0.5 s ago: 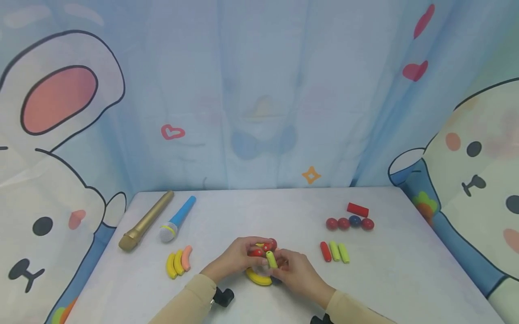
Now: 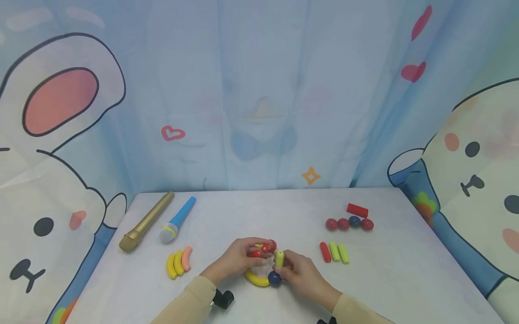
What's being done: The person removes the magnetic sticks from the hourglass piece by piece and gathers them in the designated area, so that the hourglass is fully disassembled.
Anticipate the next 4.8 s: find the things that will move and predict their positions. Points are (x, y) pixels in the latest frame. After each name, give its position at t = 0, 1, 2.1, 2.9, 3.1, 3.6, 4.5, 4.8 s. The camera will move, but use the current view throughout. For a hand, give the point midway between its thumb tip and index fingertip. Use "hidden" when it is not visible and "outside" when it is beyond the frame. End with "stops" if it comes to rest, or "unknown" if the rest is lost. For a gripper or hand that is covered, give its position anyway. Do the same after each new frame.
lime green magnetic stick: (280, 259) (367, 248) hidden (366, 249) stops
red magnetic stick: (267, 248) (267, 248) (267, 248) (265, 249) (270, 244) (274, 236) (333, 237) (383, 238)
left hand: (284, 249) (283, 250) (284, 250) (280, 250) (277, 252) (271, 254) stops
right hand: (288, 262) (372, 246) (343, 237) (281, 247) (282, 246) (286, 240) (339, 232) (385, 236)

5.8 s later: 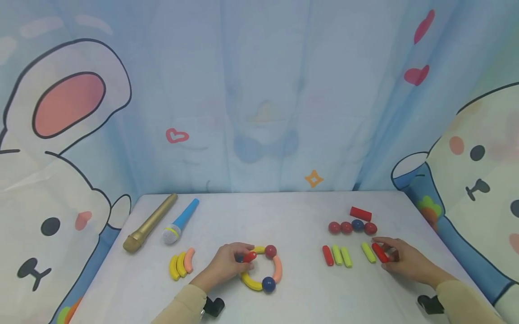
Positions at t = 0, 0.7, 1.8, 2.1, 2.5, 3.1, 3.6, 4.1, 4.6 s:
red magnetic stick: (250, 257) (250, 257) (258, 259) (260, 259) (262, 259) (266, 255) (279, 255) (327, 252) (386, 244)
blue magnetic ball: (268, 284) (268, 284) (284, 259) hidden hidden hidden hidden (287, 259) (287, 259)
blue magnetic ball: (239, 258) (239, 258) (255, 274) (256, 275) (260, 274) (260, 273) (259, 273) (259, 274) hidden
red magnetic ball: (271, 251) (271, 251) (259, 241) stops
pink curved magnetic stick: (278, 267) (278, 267) (274, 244) (271, 241) (272, 241) (273, 243) stops
yellow curved magnetic stick: (251, 283) (251, 283) (274, 275) (271, 276) (271, 278) (276, 277) stops
yellow curved magnetic stick: (259, 250) (258, 250) (250, 254) (252, 251) (253, 254) (252, 254) (252, 259) (252, 259) hidden
left hand: (269, 258) (270, 259) (274, 263) (276, 264) (274, 266) (274, 268) (274, 263) (274, 264) unknown
right hand: (388, 250) (384, 245) (296, 256) (279, 253) (276, 253) (280, 247) (293, 247) (337, 247) (391, 241)

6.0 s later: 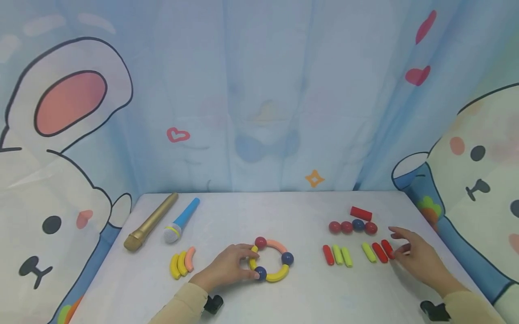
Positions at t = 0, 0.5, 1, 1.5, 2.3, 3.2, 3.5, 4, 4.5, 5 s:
blue magnetic ball: (287, 258) (286, 258) (279, 249) stops
blue magnetic ball: (260, 273) (261, 276) (266, 277) (268, 278) (270, 274) (313, 224) (315, 226) stops
red magnetic ball: (260, 243) (257, 245) (250, 250) stops
pink curved magnetic stick: (277, 245) (273, 246) (264, 243) stops
yellow curved magnetic stick: (252, 258) (251, 262) (252, 271) stops
right hand: (397, 240) (301, 255) (294, 244) (279, 275) (279, 274) (323, 222) (325, 224) (328, 223) (331, 221) (296, 242)

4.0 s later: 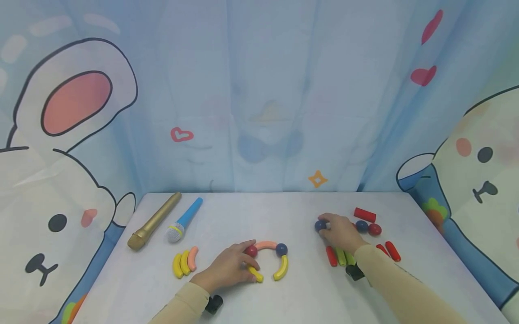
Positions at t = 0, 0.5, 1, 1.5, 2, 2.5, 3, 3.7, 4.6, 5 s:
yellow curved magnetic stick: (255, 272) (254, 272) (254, 272) (251, 269) (251, 269) (250, 269) (240, 270) (226, 270) (200, 265) (198, 264)
left hand: (273, 272) (273, 272) (273, 269) (270, 266) (270, 266) (269, 265) (260, 269) (247, 269) (222, 263) (220, 263)
right hand: (331, 224) (334, 223) (298, 243) (290, 248) stops

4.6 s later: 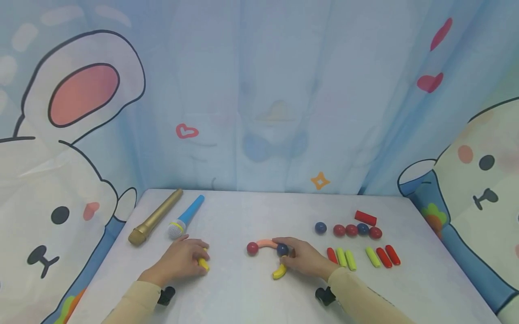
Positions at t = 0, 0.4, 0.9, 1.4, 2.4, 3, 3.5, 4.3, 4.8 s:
blue magnetic ball: (282, 250) (282, 250) (282, 250) (270, 245) (256, 243) (254, 244) (255, 245) (252, 249) (251, 250)
red magnetic ball: (252, 248) (252, 248) (252, 248) (256, 272) (263, 274) (264, 274) (266, 273) (297, 228) (299, 227)
pink curved magnetic stick: (267, 243) (267, 243) (267, 244) (257, 255) (252, 260) (252, 265) (252, 265) (249, 269) (249, 269)
yellow curved magnetic stick: (281, 270) (281, 270) (281, 270) (284, 258) (273, 244) (272, 246) stops
left hand: (223, 262) (221, 261) (261, 247) (271, 264) (272, 263) (270, 267) (271, 267) (269, 272) (268, 272)
right hand: (290, 248) (290, 249) (294, 245) (291, 237) (284, 262) (275, 273) (277, 270) (309, 225) (312, 224)

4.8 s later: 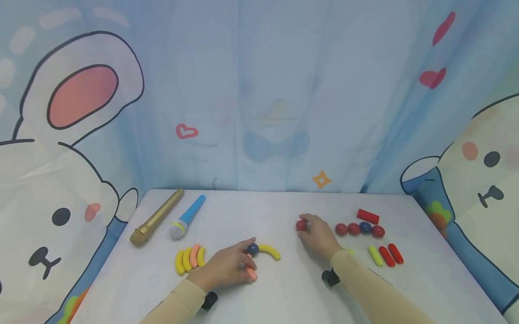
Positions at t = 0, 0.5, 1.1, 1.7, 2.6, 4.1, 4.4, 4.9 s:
blue magnetic ball: (252, 249) (253, 249) (253, 249) (252, 249) (252, 249) (264, 272) (268, 273) (269, 274)
pink curved magnetic stick: (250, 269) (249, 269) (250, 269) (249, 269) (245, 268) (212, 257) stops
yellow curved magnetic stick: (271, 250) (271, 250) (271, 250) (271, 250) (265, 250) (261, 256) (261, 258) (261, 260)
left hand: (269, 271) (269, 271) (270, 271) (269, 269) (267, 266) (275, 258) (278, 262) (279, 266)
right hand: (314, 223) (315, 223) (319, 222) (297, 232) (277, 246) (287, 252) (280, 268) (279, 271)

